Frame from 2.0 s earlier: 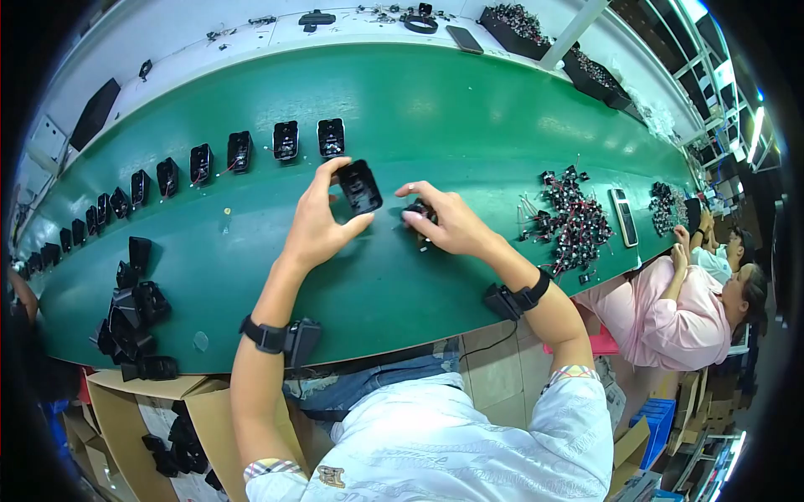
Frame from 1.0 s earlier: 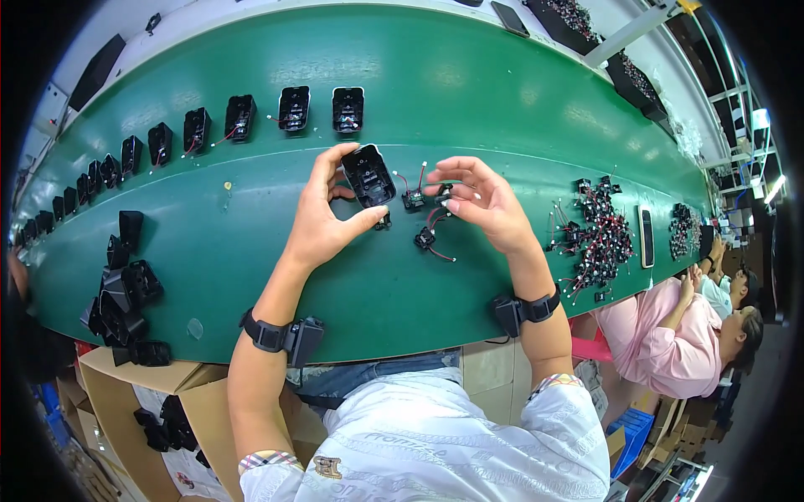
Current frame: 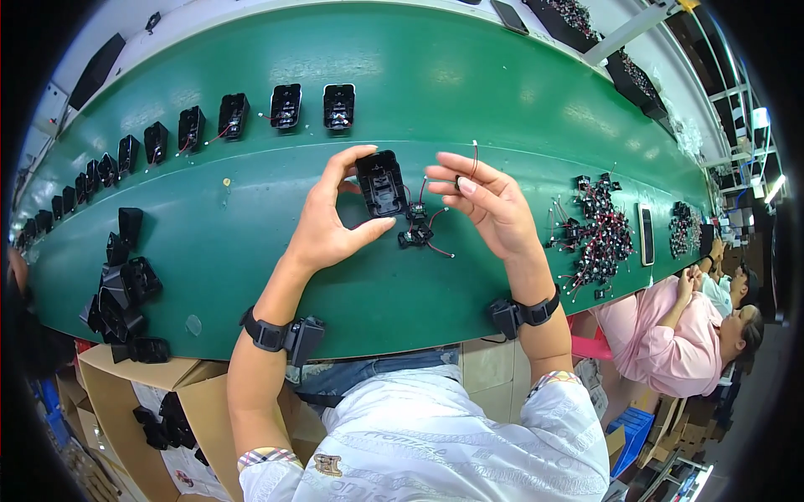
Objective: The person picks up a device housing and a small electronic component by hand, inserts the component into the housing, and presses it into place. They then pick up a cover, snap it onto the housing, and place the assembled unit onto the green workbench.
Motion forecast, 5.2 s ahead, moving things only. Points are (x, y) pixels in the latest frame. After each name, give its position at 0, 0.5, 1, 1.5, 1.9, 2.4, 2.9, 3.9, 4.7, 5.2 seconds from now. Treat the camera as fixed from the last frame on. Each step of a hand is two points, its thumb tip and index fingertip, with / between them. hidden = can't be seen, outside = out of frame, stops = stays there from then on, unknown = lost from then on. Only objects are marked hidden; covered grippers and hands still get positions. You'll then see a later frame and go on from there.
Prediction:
black plastic housing: (382, 183) (395, 195) (411, 220) (416, 224) (411, 219) (412, 222) (417, 221) (423, 222) (407, 110) (382, 111)
black plastic housing: (131, 225) (131, 225) (131, 225) (131, 225) (131, 225) (131, 225) (131, 225) (131, 225) (146, 216) (154, 197)
small black wired component: (461, 183) (468, 190) (442, 192) (416, 230) (418, 235) (421, 239) (415, 235) hidden hidden (380, 120)
left hand: (388, 224)/(371, 149) (400, 241)/(389, 157) (407, 270)/(412, 174) (414, 266)/(417, 182) (409, 256)/(413, 174) (411, 257)/(416, 173) (418, 259)/(421, 175) (407, 203)/(404, 209) (148, 217)/(115, 211) (154, 215)/(129, 203)
right hand: (462, 184)/(443, 157) (457, 201)/(473, 157) (448, 197)/(449, 188) (419, 240)/(421, 229) (423, 240)/(424, 233) (431, 241)/(433, 235) (424, 238)/(419, 222) (441, 229)/(443, 241) (409, 132)/(418, 119) (431, 196)/(425, 171)

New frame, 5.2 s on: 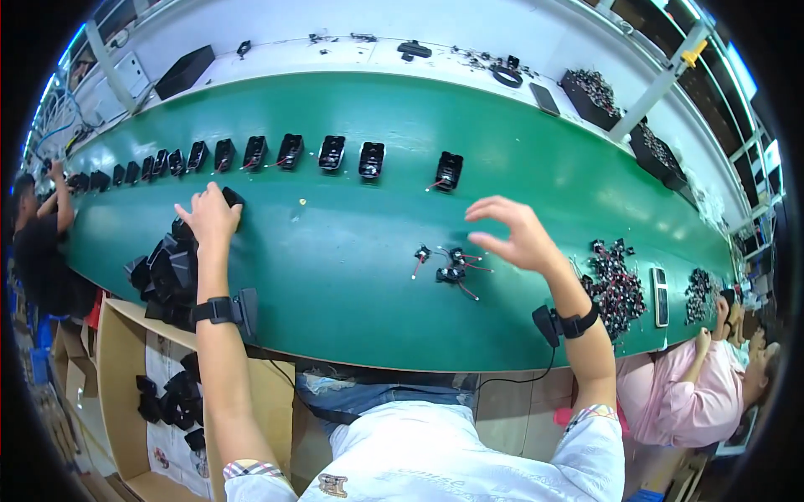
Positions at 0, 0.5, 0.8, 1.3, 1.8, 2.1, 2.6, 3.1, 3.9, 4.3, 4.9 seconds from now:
black plastic housing: (230, 201) (401, 227) (398, 232) (424, 245) (434, 243) (439, 242) (439, 240) (439, 246) (437, 244) (441, 244) (444, 250)
small black wired component: (422, 254) (428, 260) (436, 254) (430, 255) (437, 256) (444, 258) (447, 254) (446, 258) (451, 249) (448, 256) (446, 256)
left hand: (234, 211)/(215, 192) (420, 221)/(401, 200) (402, 264)/(398, 203) (427, 274)/(430, 215) (434, 276)/(437, 216) (440, 277)/(441, 216) (439, 275)/(439, 214) (440, 278)/(438, 220) (436, 274)/(436, 217) (444, 277)/(440, 216) (448, 283)/(444, 222)
right hand: (474, 240)/(472, 221) (432, 267)/(427, 258) (445, 262)/(438, 256) (435, 267)/(433, 259) (439, 267)/(442, 259) (444, 271)/(449, 264) (447, 264)/(452, 259) (449, 266)/(449, 257) (459, 255)/(459, 248) (453, 261)/(459, 258) (449, 261)/(459, 258)

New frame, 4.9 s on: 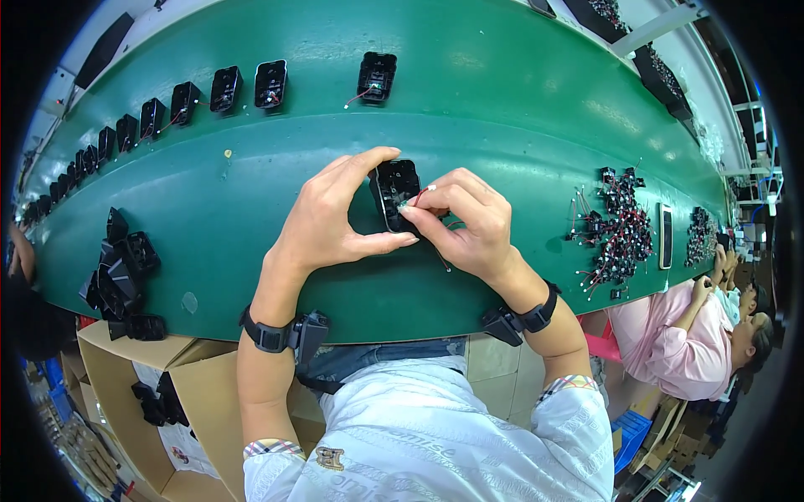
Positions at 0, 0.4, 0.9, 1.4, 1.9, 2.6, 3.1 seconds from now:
black plastic housing: (398, 196) (395, 193) (401, 194) (406, 197) (314, 58) (342, 76) (342, 76)
black plastic housing: hidden hidden hidden hidden hidden (172, 219) (319, 205)
small black wired component: (402, 205) (402, 205) (400, 208) (401, 211) (379, 159) (349, 92) (349, 92)
left hand: (410, 236)/(395, 152) (407, 236)/(393, 151) (409, 241)/(395, 145) (406, 251)/(388, 133) (197, 178)/(165, 161) (193, 216)/(161, 206) (329, 231)/(304, 179)
right hand: (407, 207)/(422, 204) (408, 206)/(424, 205) (420, 206)/(412, 186) (414, 243)/(408, 211) (309, 93)/(315, 73) (448, 230)/(437, 177) (456, 202)/(454, 169)

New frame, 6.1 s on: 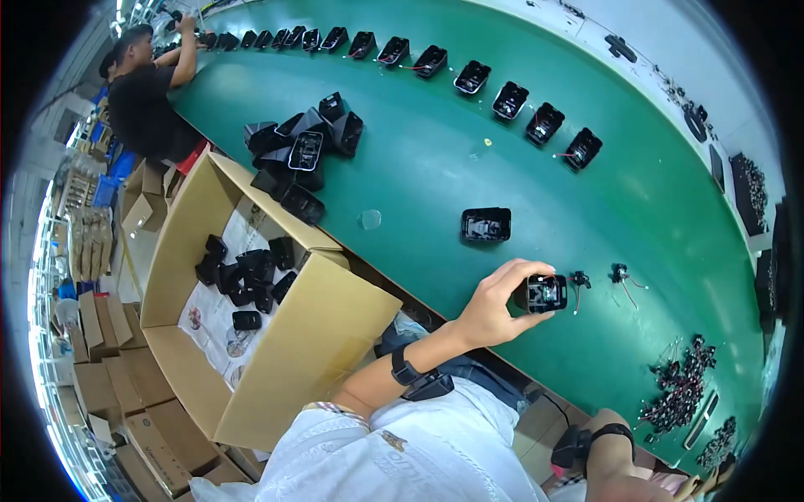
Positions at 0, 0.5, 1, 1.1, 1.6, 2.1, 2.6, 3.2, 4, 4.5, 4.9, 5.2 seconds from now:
black plastic housing: (541, 292) (522, 294) (509, 300) (502, 299) (511, 316) (598, 199) (601, 158) (593, 148) stops
black plastic housing: (486, 225) (486, 225) (486, 225) (486, 225) (486, 225) (486, 225) (479, 229) (582, 188) (599, 222) (602, 235) (605, 249) (606, 253)
small black wired component: (548, 294) (530, 303) (509, 311) (503, 310) hidden hidden hidden hidden hidden hidden hidden hidden
small black wired component: (579, 279) (579, 279) (579, 279) (579, 279) (579, 279) (579, 279) (579, 279) (575, 261) (596, 260) (606, 257) (594, 264) (592, 263)
small black wired component: hidden hidden (580, 278) (580, 278) (580, 278) (580, 278) (580, 278) (570, 268) (555, 266) hidden hidden hidden
left hand: (547, 311)/(547, 267) (526, 321)/(519, 237) (502, 332)/(504, 265) (493, 333)/(508, 271) (485, 336)/(523, 295) (489, 255)/(487, 223) (486, 241)/(478, 199) (593, 203)/(588, 176) (576, 247)/(599, 194) (582, 263)/(604, 204) (583, 278)/(604, 218) (585, 285)/(604, 224)

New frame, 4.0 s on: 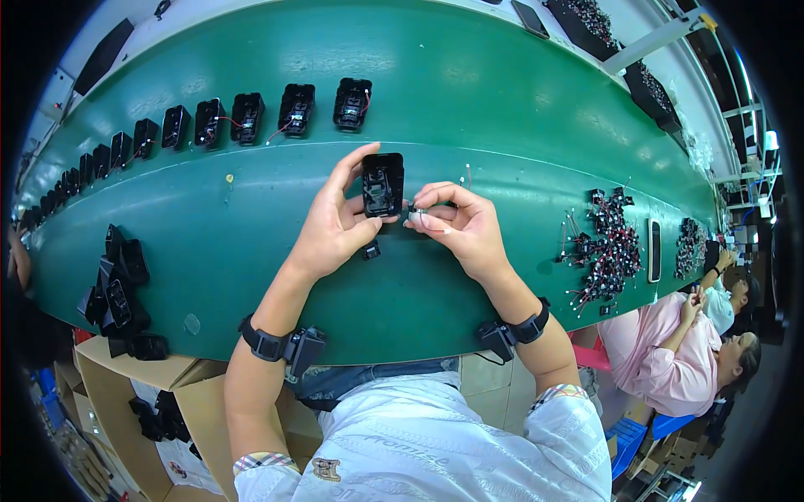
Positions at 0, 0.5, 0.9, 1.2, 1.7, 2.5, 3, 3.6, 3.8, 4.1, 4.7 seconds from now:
black plastic housing: (382, 184) (393, 195) (408, 206) (411, 209) (410, 218) (412, 227) (403, 234) (399, 236) (393, 234) (395, 239) (400, 238)
left hand: (379, 220)/(376, 145) (397, 231)/(389, 151) (408, 244)/(400, 164) (414, 250)/(403, 170) (418, 259)/(411, 178) (412, 224)/(384, 219) (407, 211)/(367, 220) (403, 200)/(372, 219) (398, 205)/(367, 218) (394, 207)/(370, 218) (381, 205)/(366, 200)
right hand: (421, 221)/(416, 204) (430, 216)/(429, 207) (421, 225)/(420, 219) (418, 228)/(422, 218) (420, 232)/(415, 219) (440, 242)/(436, 241) (430, 249)/(419, 247) (425, 235)/(423, 247) (426, 231)/(413, 236) (425, 240)/(408, 238) (417, 253)/(403, 233)

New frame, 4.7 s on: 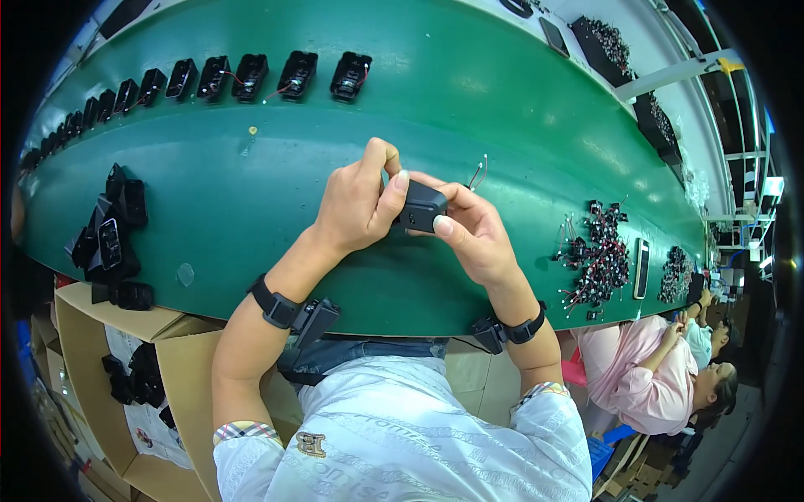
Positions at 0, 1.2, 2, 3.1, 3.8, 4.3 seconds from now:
black plastic housing: (420, 207) (386, 85) (382, 83) (404, 57) (339, 167) (332, 176)
black plastic housing: hidden (118, 183) (247, 134) (249, 138) (232, 155) (232, 155)
left hand: (406, 173)/(390, 168) (166, 180)/(139, 170) (268, 154)/(260, 126) (268, 154)/(256, 122) (353, 188)/(344, 131) (355, 199)/(345, 140)
right hand: (435, 222)/(422, 203) (441, 112)/(447, 87) (391, 112)/(384, 91) (436, 51)/(405, 51) (370, 141)/(340, 163) (367, 167)/(350, 175)

